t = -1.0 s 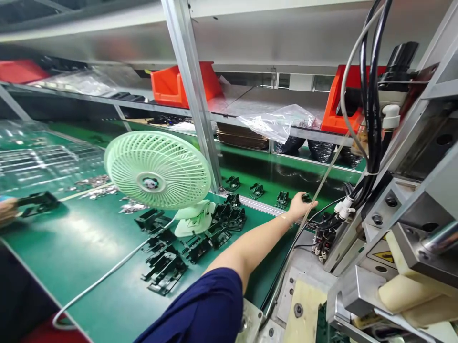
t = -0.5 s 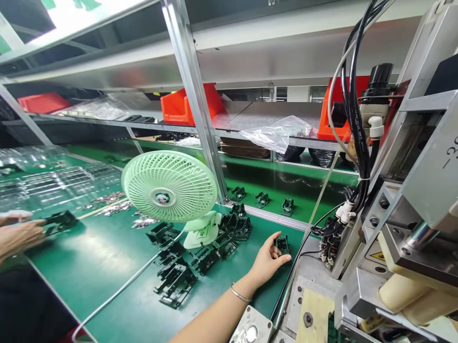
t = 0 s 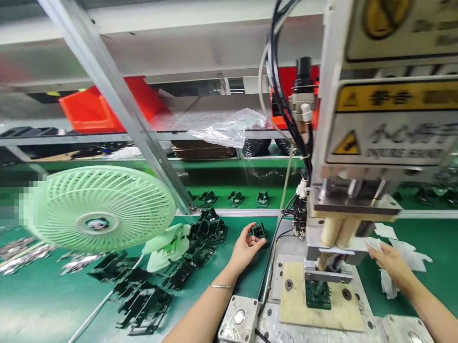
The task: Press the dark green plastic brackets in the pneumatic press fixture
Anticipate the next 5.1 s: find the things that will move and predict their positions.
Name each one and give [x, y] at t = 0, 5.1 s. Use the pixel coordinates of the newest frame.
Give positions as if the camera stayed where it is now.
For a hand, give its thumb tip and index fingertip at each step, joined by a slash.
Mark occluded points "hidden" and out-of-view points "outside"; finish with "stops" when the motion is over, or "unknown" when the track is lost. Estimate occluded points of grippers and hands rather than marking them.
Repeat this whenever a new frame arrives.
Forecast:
dark green plastic bracket: [258, 232] [324, 284]
left hand: [266, 238]/[256, 224] [334, 319]/[316, 260]

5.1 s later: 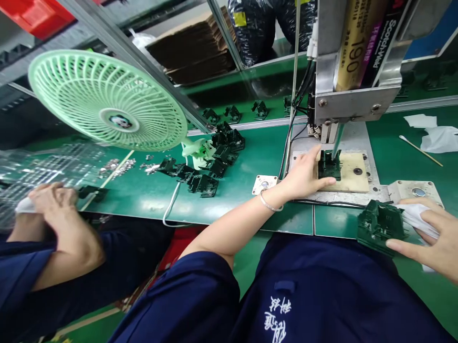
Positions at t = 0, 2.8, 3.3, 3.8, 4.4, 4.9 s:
dark green plastic bracket: hidden [269, 119] [264, 142] [265, 141] [271, 138] [270, 138]
left hand: [335, 183]/[324, 147] [274, 123]/[267, 112] [272, 148]/[261, 132] [270, 143]/[263, 133] [277, 141]/[267, 131] [275, 141]/[266, 132]

